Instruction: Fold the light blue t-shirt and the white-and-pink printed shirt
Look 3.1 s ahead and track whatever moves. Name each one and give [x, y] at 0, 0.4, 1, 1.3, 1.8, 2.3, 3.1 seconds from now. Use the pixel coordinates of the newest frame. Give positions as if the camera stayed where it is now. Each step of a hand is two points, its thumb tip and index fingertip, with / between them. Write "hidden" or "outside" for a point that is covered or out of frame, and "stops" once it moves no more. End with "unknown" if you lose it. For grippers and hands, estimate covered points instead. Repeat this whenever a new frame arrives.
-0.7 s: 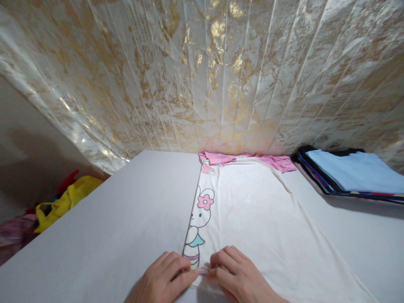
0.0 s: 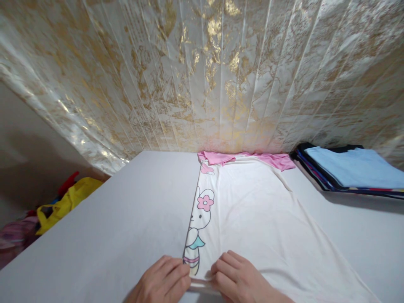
left hand: [186, 281]/[193, 285] [186, 284]/[190, 286] [188, 276]/[189, 287] [188, 276]/[191, 285] [187, 286]/[193, 286] [177, 281]/[186, 283] [185, 290]/[190, 291]
right hand: [212, 280]/[213, 286] [210, 281]/[212, 286] [201, 293]/[208, 281] [191, 291]/[197, 278] [201, 280]/[198, 277] [197, 279]/[199, 286] [198, 238]/[195, 214]

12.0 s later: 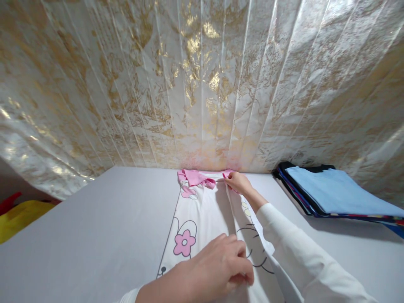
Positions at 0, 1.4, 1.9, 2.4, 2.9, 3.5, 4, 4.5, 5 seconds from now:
white-and-pink printed shirt: [211, 240] [216, 257] [216, 260] [216, 260] [213, 256] [215, 245] [215, 246] [213, 252] [213, 256]
left hand: [245, 282]/[249, 285] outside outside outside outside [203, 231]/[202, 211] [204, 259]/[205, 228] outside/[208, 281] outside

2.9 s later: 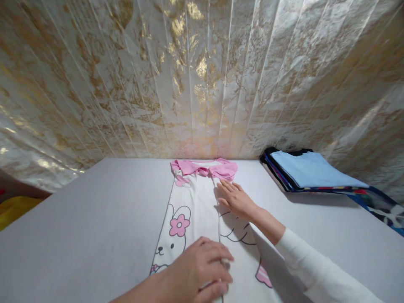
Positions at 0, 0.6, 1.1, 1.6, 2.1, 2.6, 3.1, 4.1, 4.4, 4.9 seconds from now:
white-and-pink printed shirt: [204, 229] [206, 222] [206, 222] [204, 225] [203, 228] [205, 226] [203, 199] [201, 184] stops
left hand: [225, 284]/[227, 277] [196, 210]/[194, 194] [197, 232]/[197, 208] [192, 284]/[199, 246] outside [227, 294]/[238, 276] [192, 191]/[193, 180] [213, 200]/[217, 203] [222, 208]/[223, 206] [232, 205]/[228, 209]
right hand: [221, 199]/[218, 185] [210, 187]/[213, 175] [215, 212]/[215, 194] [215, 254]/[216, 220] [231, 247]/[214, 232] [224, 226]/[218, 210] [212, 182]/[210, 173] [228, 201]/[228, 205] [231, 196]/[229, 198] [223, 185]/[217, 183]

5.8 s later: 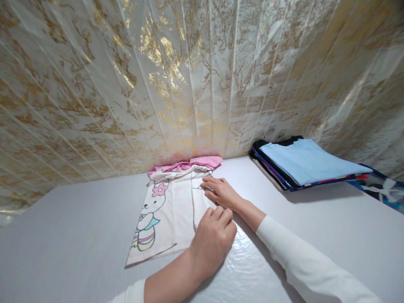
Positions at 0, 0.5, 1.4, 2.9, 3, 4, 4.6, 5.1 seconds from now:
left hand: [234, 228]/[232, 233] [214, 237]/[220, 230] [199, 234]/[202, 243] [200, 239]/[204, 241] [200, 238]/[204, 240] [204, 245]/[205, 248] [203, 240]/[206, 240] [206, 240]/[210, 239]
right hand: [206, 192]/[200, 186] [207, 192]/[201, 186] [231, 231]/[228, 237] [237, 231]/[234, 239] [237, 231]/[235, 239] [210, 219]/[199, 220] [193, 205]/[191, 187] [193, 207]/[191, 187]

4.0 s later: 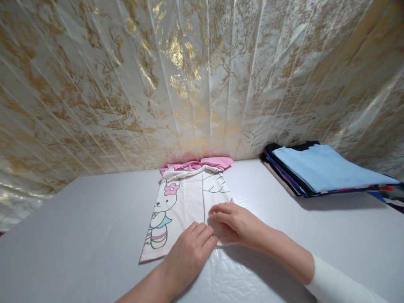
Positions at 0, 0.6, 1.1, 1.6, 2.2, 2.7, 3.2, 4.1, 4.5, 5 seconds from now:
left hand: [216, 242]/[217, 245] [216, 237]/[218, 238] [219, 237]/[222, 237] [223, 239]/[220, 245] [227, 251]/[229, 250] [228, 256]/[231, 250] [211, 253]/[222, 238] [212, 241]/[219, 246] [227, 242]/[227, 246] [229, 240]/[227, 249]
right hand: [221, 218]/[211, 217] [204, 203]/[202, 185] [204, 205]/[202, 185] [203, 205]/[203, 185] [204, 200]/[204, 180] [202, 196]/[203, 178] [207, 208]/[205, 189] [207, 195]/[207, 193] [209, 197]/[207, 193] [216, 177]/[212, 178]

